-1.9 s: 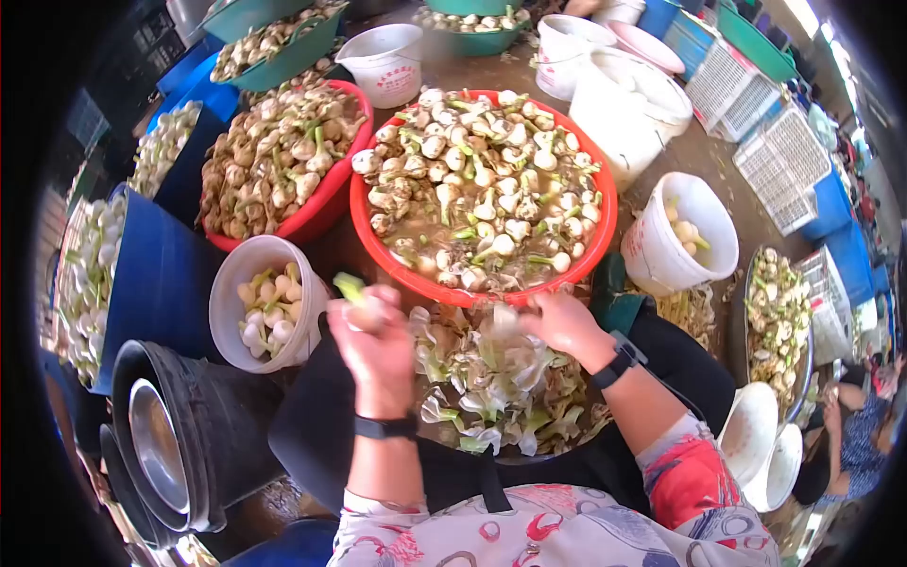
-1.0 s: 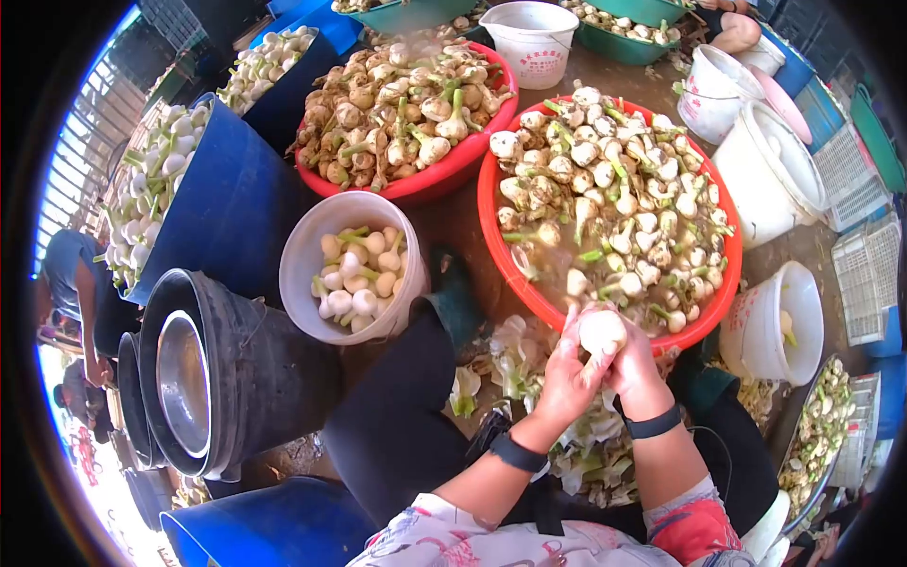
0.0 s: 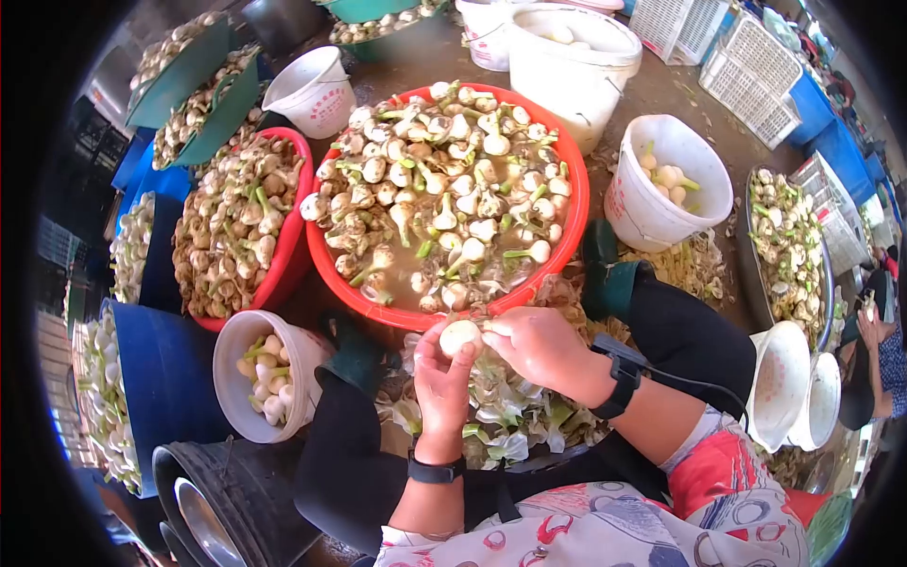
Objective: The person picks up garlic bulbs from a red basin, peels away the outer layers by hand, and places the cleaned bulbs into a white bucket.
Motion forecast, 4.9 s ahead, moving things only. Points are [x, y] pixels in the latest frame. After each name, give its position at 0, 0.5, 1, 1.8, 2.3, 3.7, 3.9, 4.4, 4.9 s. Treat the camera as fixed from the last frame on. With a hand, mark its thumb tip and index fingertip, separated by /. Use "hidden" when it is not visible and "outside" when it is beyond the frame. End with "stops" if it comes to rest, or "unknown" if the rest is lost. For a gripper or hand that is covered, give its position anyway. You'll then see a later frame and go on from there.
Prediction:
garlic bulb with green stem: [459, 339] [473, 368] [463, 361] [465, 357] [264, 376] hidden hidden hidden hidden
garlic bulb with green stem: hidden hidden hidden hidden hidden [454, 376] [437, 367] [472, 361] [480, 358]
left hand: [466, 344]/[448, 322] [472, 375]/[469, 335] [442, 367]/[465, 343] [477, 363]/[454, 329] [288, 379]/[310, 352] [442, 381]/[455, 338] [406, 354]/[447, 338] [483, 375]/[481, 343] [490, 381]/[490, 333]
right hand: [490, 340]/[499, 336] [525, 343]/[536, 340] [517, 352]/[510, 357] [492, 371]/[500, 389] [487, 297]/[500, 293] [530, 312]/[541, 317] [511, 316]/[512, 314] [502, 349]/[511, 352] [495, 337]/[497, 341]

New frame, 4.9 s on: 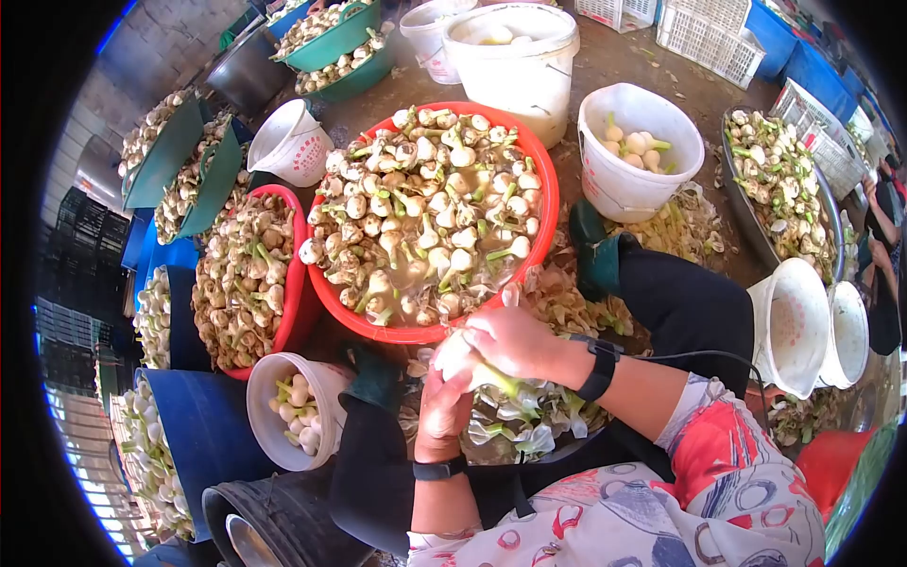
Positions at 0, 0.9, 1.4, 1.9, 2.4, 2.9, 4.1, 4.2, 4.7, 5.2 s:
small white garlic bulb: hidden hidden [443, 246] [465, 241] [636, 120] hidden hidden hidden hidden hidden
white garlic bulb with stem: hidden hidden hidden hidden hidden [476, 217] [460, 358] [465, 360] [474, 371] [296, 408]
left hand: [466, 374]/[467, 332] [425, 374]/[439, 338] [433, 348]/[448, 337] [436, 339]/[446, 334] [455, 347]/[467, 340] [442, 329]/[453, 326] [473, 364]/[465, 344] [487, 369]/[471, 346] [494, 365]/[472, 348] [301, 411]/[318, 379]
right hand: [469, 334]/[475, 338] [499, 311]/[509, 299] [435, 247]/[439, 251] [472, 205]/[456, 215] [544, 164]/[542, 175] [491, 224]/[497, 227] [492, 348]/[488, 343] [499, 353]/[496, 350] [503, 357]/[507, 355] [492, 282]/[501, 283]

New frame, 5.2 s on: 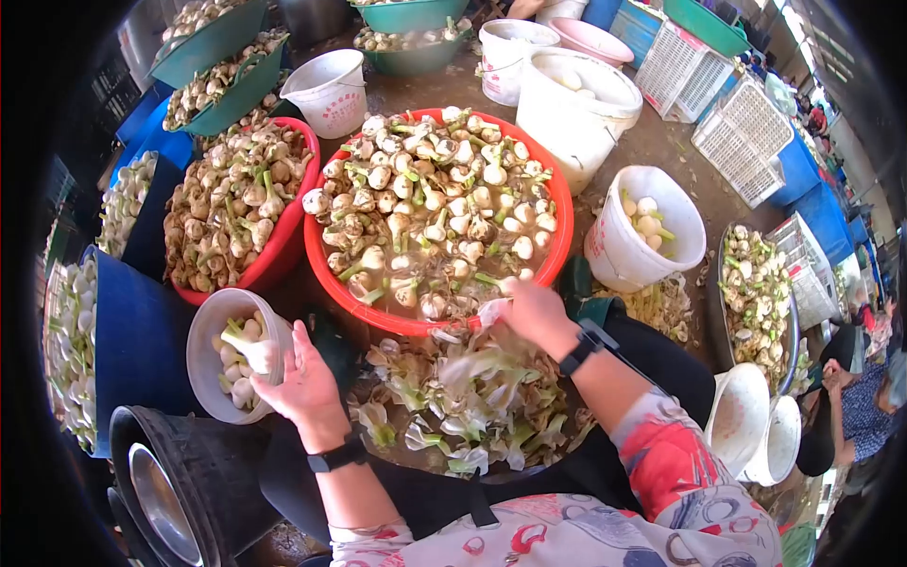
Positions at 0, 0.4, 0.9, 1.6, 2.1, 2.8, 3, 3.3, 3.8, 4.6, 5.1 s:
garlic bulb with green stem: hidden hidden [458, 341] [447, 353] [462, 368] [403, 337] [439, 350] [470, 358] [469, 344] [469, 255] [443, 380]
left hand: [267, 361]/[293, 334] [382, 326]/[393, 318] [455, 340]/[462, 325] [439, 354]/[457, 334] [484, 381]/[466, 349] [387, 346]/[403, 309] [439, 360]/[438, 327] [441, 353]/[447, 346] [450, 357]/[441, 351] [431, 339]/[431, 331] [423, 340]/[443, 350]
right hand: [500, 299]/[504, 303] [489, 266]/[493, 267] [498, 332]/[493, 317] [512, 336]/[520, 338] [495, 367]/[495, 367] [484, 377]/[495, 379] [475, 355]/[467, 387] [486, 387]/[497, 388] [489, 369]/[500, 364] [481, 258]/[486, 261] [473, 392]/[470, 383]

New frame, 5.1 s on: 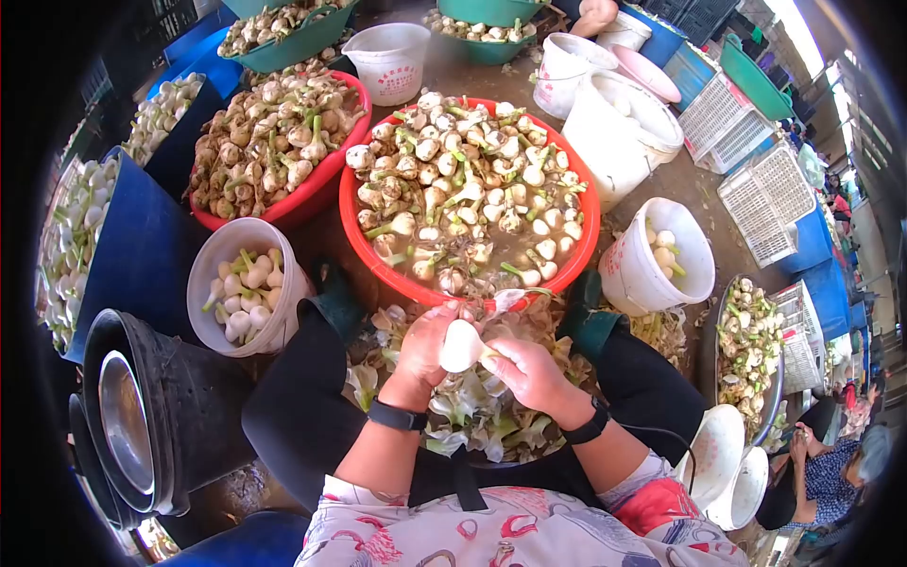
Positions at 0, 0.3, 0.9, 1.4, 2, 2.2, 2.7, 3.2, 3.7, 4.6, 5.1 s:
garlic bulb with green stem: [461, 346] [588, 264] [627, 110] hidden hidden hidden hidden hidden hidden hidden hidden
garlic bulb with green stem: hidden hidden hidden hidden [458, 310] [468, 329] [452, 324] [444, 337] [493, 333] [505, 333] [467, 311]
left hand: [450, 304]/[467, 318] [461, 343]/[456, 336] [474, 356]/[466, 365] [481, 323]/[476, 325] [435, 304]/[453, 293] [451, 313]/[464, 304] [440, 300]/[473, 306] [434, 302]/[470, 316] [493, 342]/[498, 316] [509, 343]/[502, 321] [437, 304]/[463, 296]
right hand: [489, 363]/[487, 354] [597, 287]/[586, 293] [593, 163]/[589, 171] [506, 238]/[516, 236] [490, 304]/[482, 301] [495, 328]/[492, 333] [500, 344]/[505, 349] [494, 363]/[492, 371] [519, 331]/[519, 323] [522, 339]/[526, 336] [557, 287]/[552, 291]

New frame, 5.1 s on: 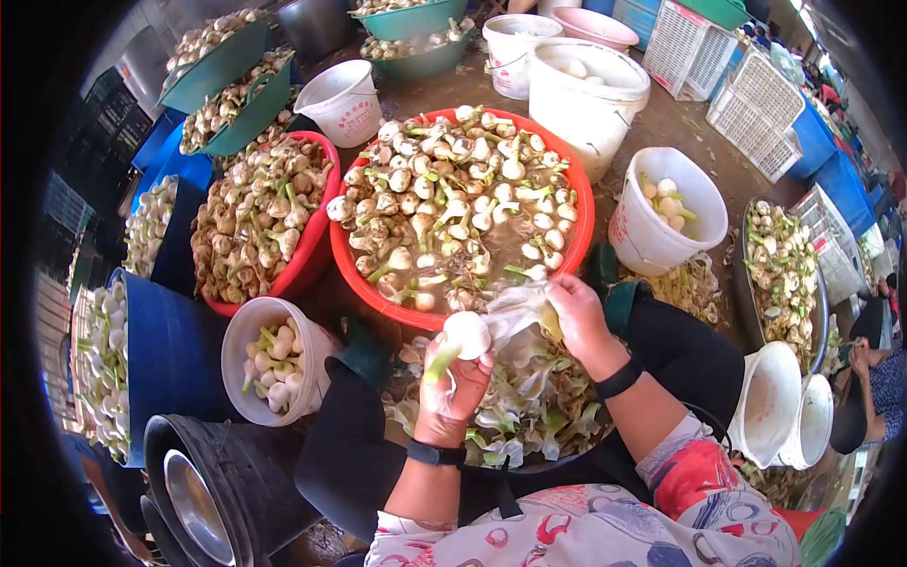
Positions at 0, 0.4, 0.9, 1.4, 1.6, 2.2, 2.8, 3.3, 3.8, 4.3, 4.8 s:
white garlic bulb with stem: hidden hidden hidden [510, 281] [496, 335] [513, 236] [510, 332] [545, 279] hidden hidden hidden
left hand: [434, 337]/[458, 322] [438, 327]/[467, 315] [473, 331]/[485, 328] [474, 326]/[483, 321] [463, 334]/[465, 311] [458, 331]/[469, 335] [485, 333]/[486, 317] [505, 351]/[504, 353] [472, 336]/[487, 340] [484, 329]/[491, 326] [485, 329]/[492, 327]
right hand: [552, 284]/[547, 289] [536, 319]/[544, 306] [492, 236]/[500, 235] [516, 245]/[496, 255] [498, 303]/[483, 311] [502, 236]/[509, 239] [512, 297]/[495, 303] [557, 246]/[544, 248] [522, 220]/[524, 223] [469, 230]/[479, 235] [483, 222]/[481, 230]

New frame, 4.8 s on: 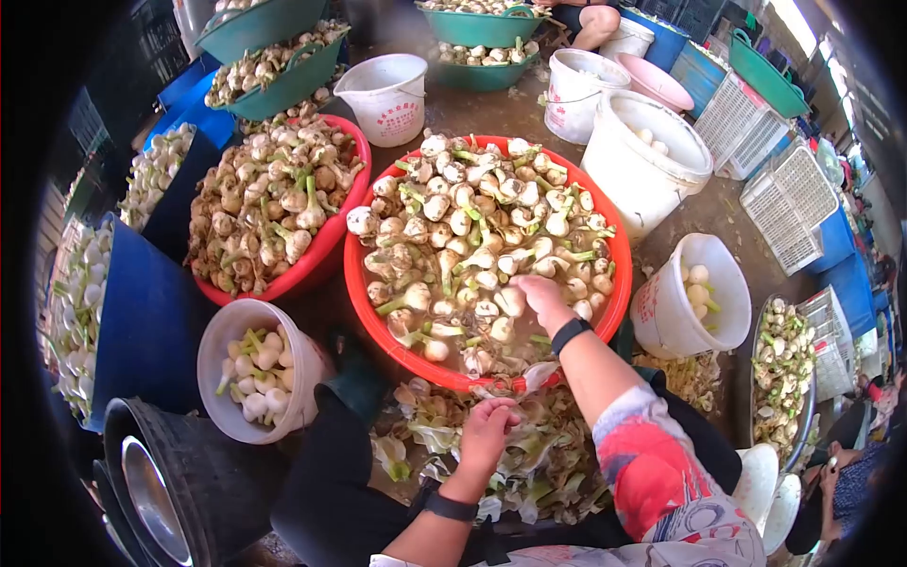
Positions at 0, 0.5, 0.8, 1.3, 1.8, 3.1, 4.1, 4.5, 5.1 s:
garlic bulb with long stem: [510, 301] [481, 412] [496, 434] [472, 422] [504, 446] [534, 315] [560, 329] [537, 306] [259, 393]
left hand: [505, 405]/[511, 402] [470, 409]/[474, 394] [493, 425]/[493, 411] [447, 401]/[484, 402] [529, 460]/[513, 421] [480, 406]/[489, 402] [462, 408]/[471, 401] [488, 399]/[487, 388] [295, 403]/[313, 390]
right hand: [518, 278]/[513, 285] [504, 395]/[498, 391] [529, 443]/[529, 452] [545, 426]/[553, 428] [537, 453]/[538, 446] [536, 313]/[545, 314] [584, 337]/[576, 340] [557, 327]/[544, 335] [539, 366]/[535, 364]

